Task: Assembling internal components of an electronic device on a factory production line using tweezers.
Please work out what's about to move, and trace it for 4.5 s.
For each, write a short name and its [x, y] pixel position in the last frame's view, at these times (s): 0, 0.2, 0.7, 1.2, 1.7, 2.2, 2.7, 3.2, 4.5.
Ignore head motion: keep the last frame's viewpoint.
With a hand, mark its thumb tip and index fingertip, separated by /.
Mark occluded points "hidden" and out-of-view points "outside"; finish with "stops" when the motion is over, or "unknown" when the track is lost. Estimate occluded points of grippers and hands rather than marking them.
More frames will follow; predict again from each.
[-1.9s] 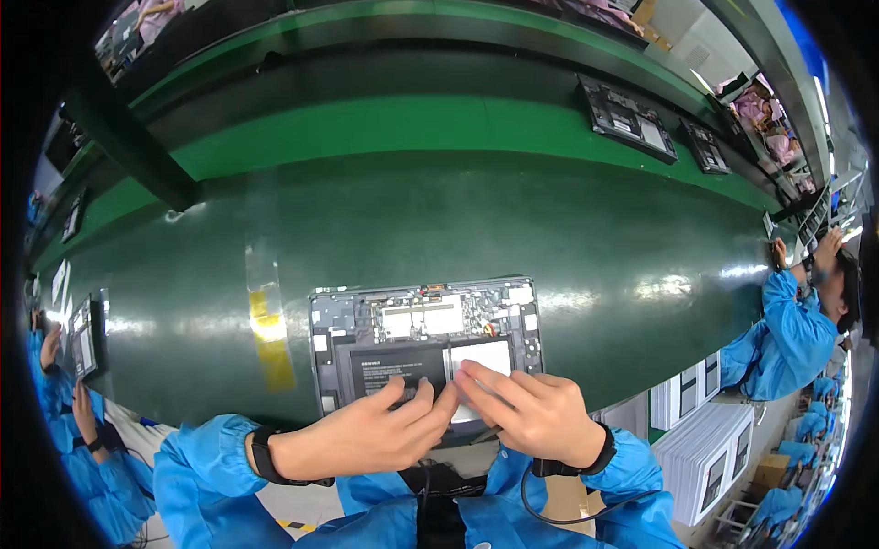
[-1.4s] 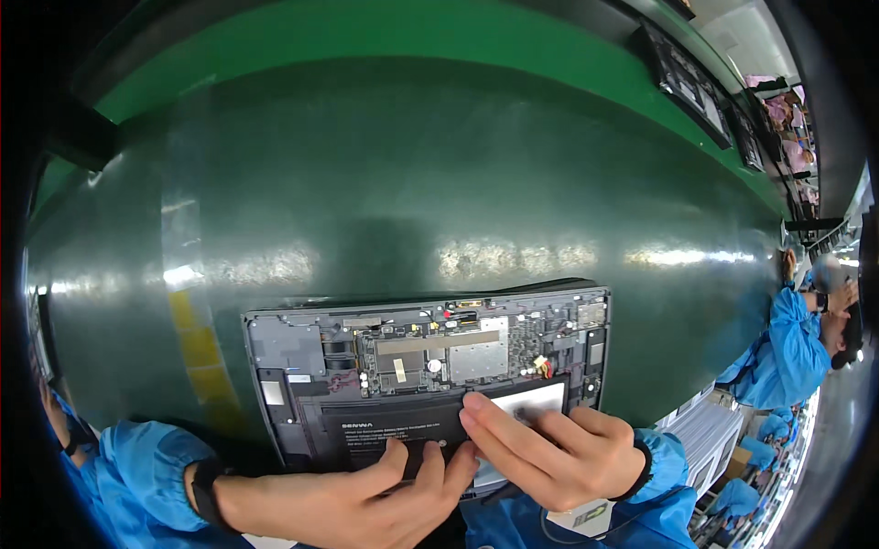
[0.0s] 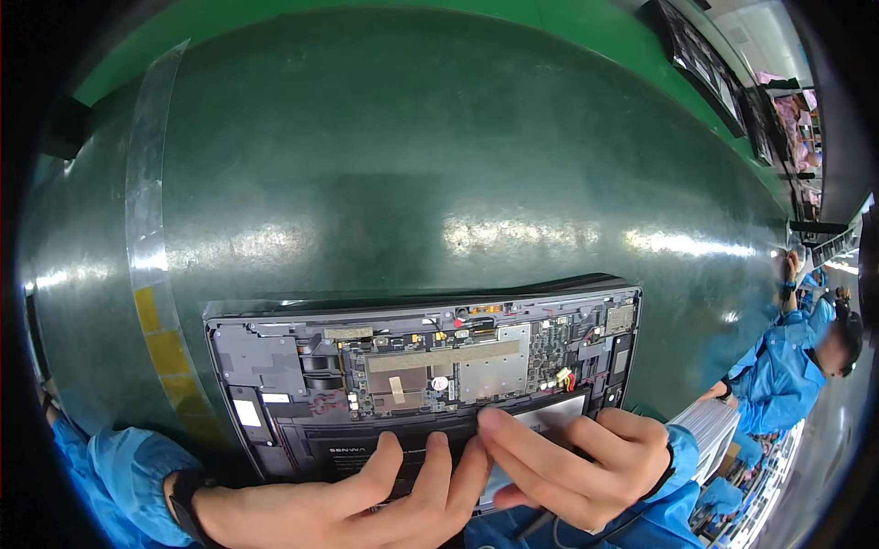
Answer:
black tweezers: hidden hidden [594, 424] [588, 411] [569, 433] [568, 425] [558, 421] [567, 419] [579, 410]
left hand: [423, 507]/[455, 462] [420, 507]/[450, 458] [430, 504]/[451, 447] [441, 502]/[455, 446] [433, 503]/[457, 453] [432, 505]/[455, 453] [434, 503]/[454, 450] [437, 500]/[453, 444] [443, 505]/[466, 446]
right hand: [504, 483]/[509, 441] [633, 532]/[639, 480] [585, 442]/[593, 405] [595, 427]/[601, 373] [574, 453]/[581, 408] [568, 444]/[574, 403] [563, 442]/[570, 401] [578, 434]/[579, 393] [586, 406]/[571, 400]

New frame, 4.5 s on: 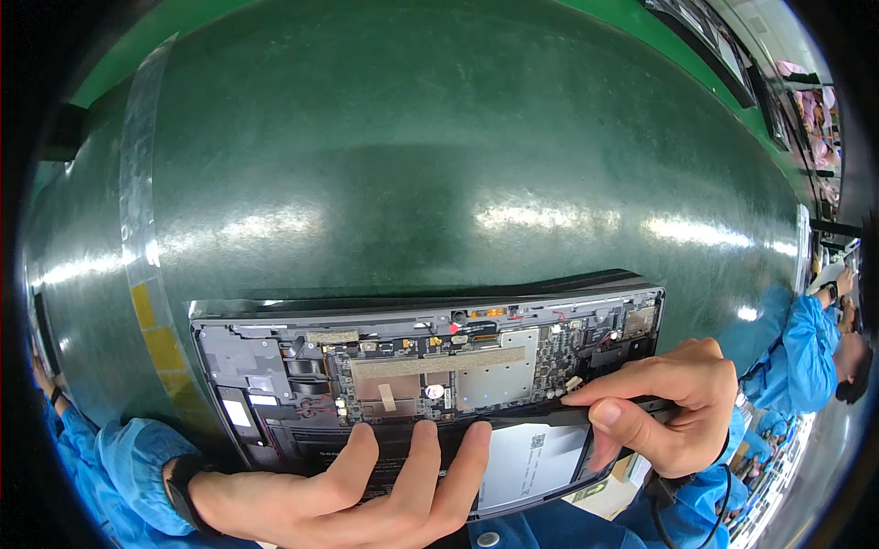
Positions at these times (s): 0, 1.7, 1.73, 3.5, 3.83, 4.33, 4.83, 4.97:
black tweezers: [584, 412] [509, 491] [508, 489] [512, 480] [515, 480] outside [212, 468] [175, 157]
left hand: [434, 505]/[460, 445] [427, 486]/[448, 422] [421, 480]/[440, 415] [425, 481]/[450, 426] [423, 493]/[438, 444] outside [223, 434]/[169, 387] [195, 359]/[145, 294]
right hand: [592, 407]/[576, 400] [510, 448]/[503, 404] [504, 441]/[498, 396] [518, 428]/[508, 397] [514, 452]/[528, 396] outside [205, 471]/[191, 413] [156, 203]/[182, 160]

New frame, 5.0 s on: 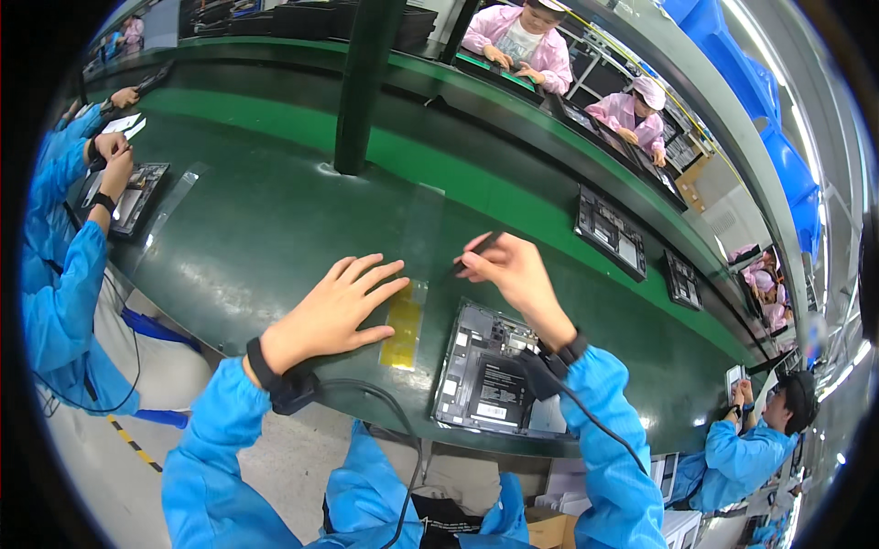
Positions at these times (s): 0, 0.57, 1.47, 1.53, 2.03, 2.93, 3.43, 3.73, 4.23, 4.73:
black tweezers: [475, 253] [448, 260] [449, 263] [449, 263] [451, 263] [472, 257] [604, 436] [573, 429] [566, 426] [562, 429]
small yellow tape piece: [411, 290] [411, 290] [411, 290] [411, 290] [409, 291] [426, 284] [477, 337] [505, 364] [542, 400] [544, 399]
left hand: [387, 331]/[402, 282] [396, 337]/[413, 300] [397, 339]/[416, 303] [398, 339]/[417, 303] [398, 339]/[417, 303] [399, 341]/[418, 307] [485, 411]/[532, 376] [490, 436]/[535, 415] stops
right hand: [463, 259]/[464, 253] [443, 259]/[446, 254] [442, 264]/[445, 257] [443, 264]/[445, 258] [443, 265]/[445, 257] [466, 257]/[468, 252] [611, 429]/[607, 428] [579, 423]/[573, 421] [571, 420]/[566, 421] [566, 423]/[563, 424]

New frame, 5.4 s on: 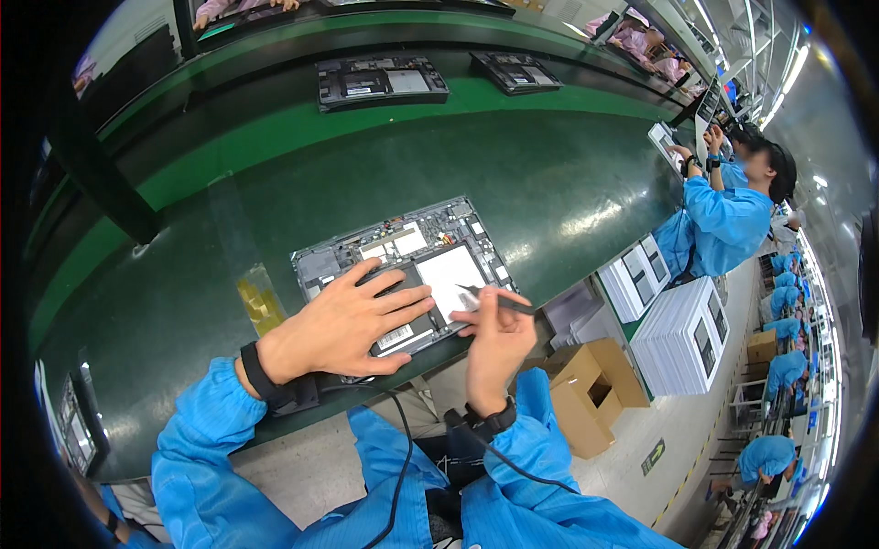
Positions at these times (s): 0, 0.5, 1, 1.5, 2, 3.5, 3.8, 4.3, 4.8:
black tweezers: [494, 299] [411, 187] [276, 240] [275, 243] [292, 201] [469, 192] stops
small yellow tape piece: hidden hidden [258, 294] [260, 294] hidden [460, 236] stops
left hand: [405, 357]/[431, 301] [404, 350]/[410, 295] [284, 354]/[275, 299] unknown
right hand: [492, 288]/[493, 287] [411, 185]/[406, 183] [268, 246]/[268, 242] [269, 251]/[269, 246] [281, 213]/[280, 210] [461, 197]/[458, 200] stops

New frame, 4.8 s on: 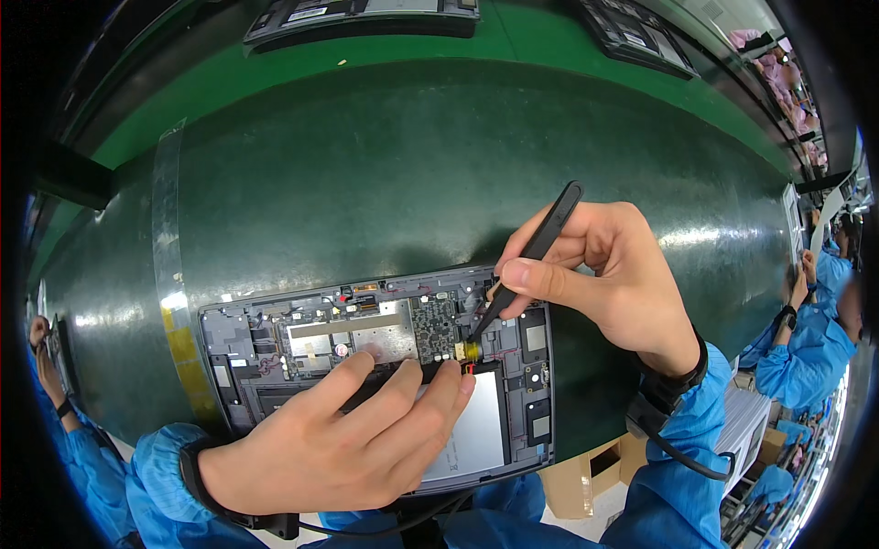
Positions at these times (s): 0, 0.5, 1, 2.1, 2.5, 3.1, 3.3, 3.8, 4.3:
open tablet chassis with battery: [391, 383] [391, 383] [391, 383] [375, 359] [223, 320] [87, 318] [116, 277] [77, 322] [77, 322]
open tablet chassis with battery: [364, 12] [364, 12] [364, 12] [364, 12] [364, 12] [325, 25] [357, 10] [370, 109] [451, 353]
black tweezers: [527, 258] [528, 259] [540, 280] [583, 364] [446, 336] hidden hidden hidden hidden
left hand: [417, 441]/[448, 385] [420, 440]/[453, 383] [410, 419]/[446, 366] [235, 407]/[254, 373] [98, 356]/[136, 324] unknown
right hand: [505, 272]/[501, 267] [506, 273]/[502, 266] [516, 308]/[512, 288] [550, 383]/[561, 377] [405, 339]/[387, 321] [388, 18]/[399, 17] [407, 3]/[400, 11] [534, 114]/[519, 111] [643, 323]/[635, 291]

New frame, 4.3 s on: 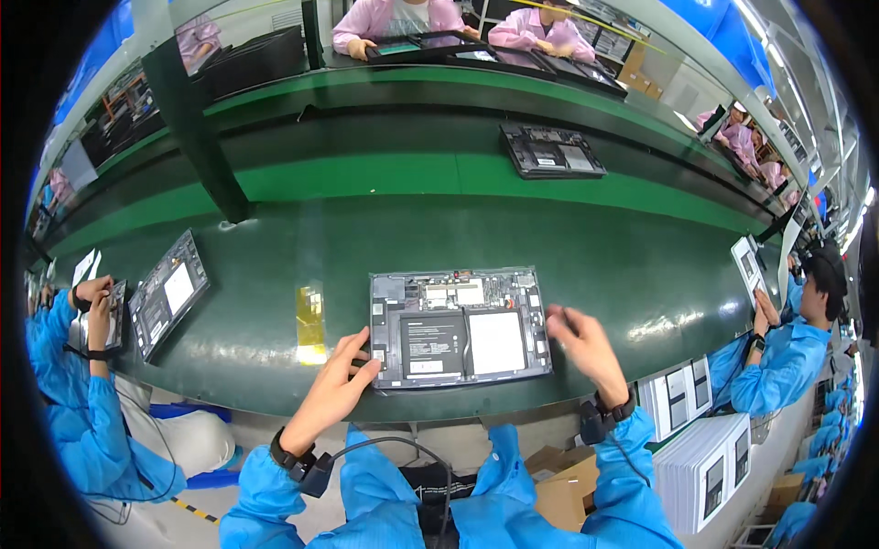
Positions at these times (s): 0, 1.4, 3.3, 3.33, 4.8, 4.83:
black tweezers: hidden [515, 328] [504, 339] [502, 339] [489, 348] [487, 349]
left hand: [380, 364]/[369, 329] [447, 374]/[461, 347] [444, 371]/[457, 347] [444, 371]/[457, 346] [445, 370]/[447, 344] [445, 370]/[447, 344]
right hand: [560, 314]/[559, 304] [484, 345]/[499, 332] [473, 352]/[491, 340] [473, 351]/[491, 340] [467, 352]/[483, 345] [467, 350]/[482, 345]

